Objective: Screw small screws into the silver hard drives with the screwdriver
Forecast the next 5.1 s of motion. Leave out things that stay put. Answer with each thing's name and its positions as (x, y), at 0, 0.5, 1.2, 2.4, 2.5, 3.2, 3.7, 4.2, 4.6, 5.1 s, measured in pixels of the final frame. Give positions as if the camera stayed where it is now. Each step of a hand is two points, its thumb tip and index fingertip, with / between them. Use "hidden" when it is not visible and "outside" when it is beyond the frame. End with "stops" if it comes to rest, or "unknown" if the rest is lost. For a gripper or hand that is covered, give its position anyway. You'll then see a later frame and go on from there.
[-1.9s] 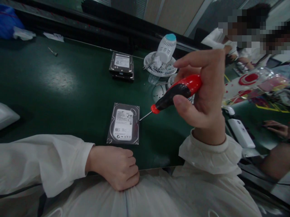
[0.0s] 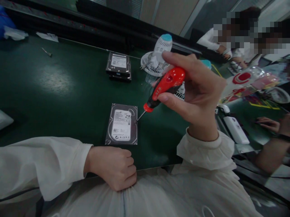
small screw: (136, 122) (140, 122) (143, 124) (141, 118) (140, 117) (137, 119) (137, 119) (139, 120) (136, 125) (134, 124)
left hand: (135, 177)/(131, 173) (134, 176)/(131, 172) (134, 175)/(131, 172) (134, 173)/(130, 170) (134, 172)/(130, 170) (135, 173)/(132, 169) (135, 171)/(132, 168) (135, 171)/(133, 168) (136, 169)/(133, 166) (136, 167)/(134, 165)
right hand: (159, 102)/(163, 56) (162, 98)/(162, 56) (168, 94)/(163, 54) (169, 95)/(165, 50) (170, 96)/(170, 48) (165, 97)/(162, 56) (163, 97)/(170, 68) (168, 97)/(159, 62) (167, 98)/(158, 64) (163, 99)/(158, 63)

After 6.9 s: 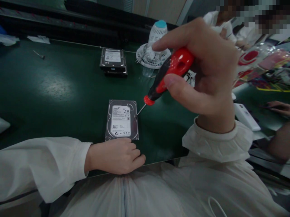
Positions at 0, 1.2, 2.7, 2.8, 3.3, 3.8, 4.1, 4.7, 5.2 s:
right hand: (169, 78)/(154, 56) (171, 83)/(153, 60) (164, 82)/(152, 58) (165, 83)/(150, 55) (164, 81)/(152, 50) (168, 81)/(153, 39) (164, 78)/(156, 45) (171, 79)/(152, 42) (167, 77)/(154, 57)

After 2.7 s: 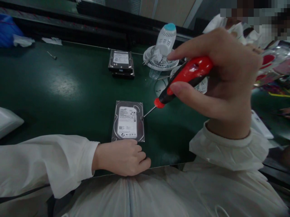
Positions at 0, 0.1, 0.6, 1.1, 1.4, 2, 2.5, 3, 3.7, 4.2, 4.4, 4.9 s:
right hand: (178, 87)/(166, 63) (180, 89)/(165, 60) (178, 86)/(168, 54) (183, 86)/(169, 44) (178, 83)/(172, 49) (187, 85)/(168, 47) (182, 82)/(169, 61) (176, 81)/(170, 67) (183, 86)/(166, 65) (185, 83)/(170, 67) (186, 84)/(170, 56) (184, 83)/(172, 63)

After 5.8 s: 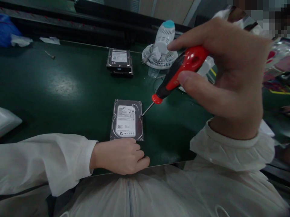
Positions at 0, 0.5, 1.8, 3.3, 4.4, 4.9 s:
small screw: (141, 116) (142, 116) (142, 117) (148, 115) stops
left hand: (143, 163)/(144, 160) (143, 149)/(147, 144) (142, 141)/(141, 126) (140, 140)/(139, 123) (142, 141)/(141, 120) (142, 140)/(141, 119)
right hand: (182, 76)/(167, 57) (175, 79)/(169, 62) (176, 81)/(167, 52) (173, 82)/(174, 55) (181, 77)/(180, 69) (184, 76)/(185, 72)

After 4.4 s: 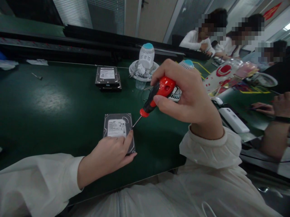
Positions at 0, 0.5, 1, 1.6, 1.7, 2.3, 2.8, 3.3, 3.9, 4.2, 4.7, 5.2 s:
red and black screwdriver: (154, 100) (155, 101) (166, 90) (152, 133) (150, 131) (145, 132) stops
silver hard drive with white label: (118, 133) (118, 133) (118, 133) (118, 129) (117, 125) stops
small screw: (132, 128) (132, 128) hidden hidden hidden hidden hidden hidden hidden (130, 119) stops
small screw: hidden hidden hidden hidden hidden hidden (147, 100) (149, 100) (147, 98) (134, 129) (132, 138) (132, 137)
left hand: (134, 152)/(131, 132) (134, 152)/(131, 130) (133, 152)/(131, 130) (123, 146)/(125, 134) (122, 142)/(124, 130) (124, 141)/(126, 129) (123, 142)/(126, 130) (123, 143)/(126, 130) (122, 142)/(126, 130) (121, 148)/(128, 141) (124, 150)/(132, 143) (126, 151)/(133, 143)
right hand: (155, 97)/(154, 90) (157, 96)/(158, 92) (168, 88)/(171, 83) (157, 143)/(154, 143) (156, 143)/(150, 141) (153, 126)/(147, 122) (145, 102)/(148, 97) (146, 101)/(148, 96) (143, 98)/(143, 97) (133, 129)/(136, 129) (132, 138)/(134, 140) (132, 138)/(134, 139)

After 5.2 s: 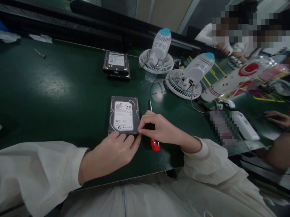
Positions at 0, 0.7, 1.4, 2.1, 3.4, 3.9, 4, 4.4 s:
red and black screwdriver: (153, 127) (153, 127) (153, 127) (153, 128) hidden (190, 95) (190, 95) (187, 98)
small screw: (139, 131) (139, 131) (140, 127) hidden hidden (145, 129) stops
right hand: (138, 132)/(140, 133) (139, 131)/(142, 133) (140, 127)/(144, 129) (160, 137)/(146, 133) unknown

